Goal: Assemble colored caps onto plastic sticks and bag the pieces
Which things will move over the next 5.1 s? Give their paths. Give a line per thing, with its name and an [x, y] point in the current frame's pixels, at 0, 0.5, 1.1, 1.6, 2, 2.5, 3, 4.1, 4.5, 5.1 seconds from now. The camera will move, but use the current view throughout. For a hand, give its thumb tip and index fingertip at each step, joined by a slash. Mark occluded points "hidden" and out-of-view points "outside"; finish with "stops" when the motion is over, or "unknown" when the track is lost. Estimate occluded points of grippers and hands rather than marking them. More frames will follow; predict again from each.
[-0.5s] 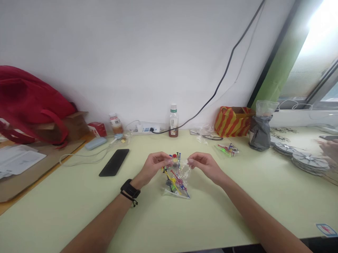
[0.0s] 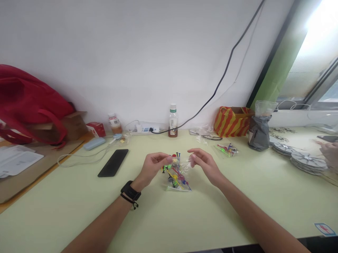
left hand: [171, 158]/[172, 159] [174, 162]/[173, 161] [171, 160]/[172, 158] [173, 162]/[173, 159] [172, 160]/[173, 159] [174, 162]/[174, 161] [174, 161]/[174, 162] [177, 167]/[178, 164] [175, 164]/[176, 161] [175, 164]/[175, 162]
right hand: [192, 156]/[187, 155] [186, 162]/[186, 162] [190, 160]/[186, 158] [188, 160]/[187, 160] [191, 159]/[188, 158] [188, 160]/[186, 160] [187, 162]/[186, 162] [184, 164]/[185, 166] [186, 165]/[183, 162] [186, 162]/[184, 162]

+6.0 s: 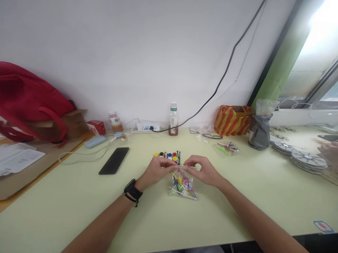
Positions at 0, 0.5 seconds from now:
clear plastic bag of colored sticks and caps: [183, 184] [189, 191]
left hand: [178, 167]/[179, 167] [182, 174]/[179, 177]
right hand: [185, 168]/[185, 169] [192, 175]/[194, 179]

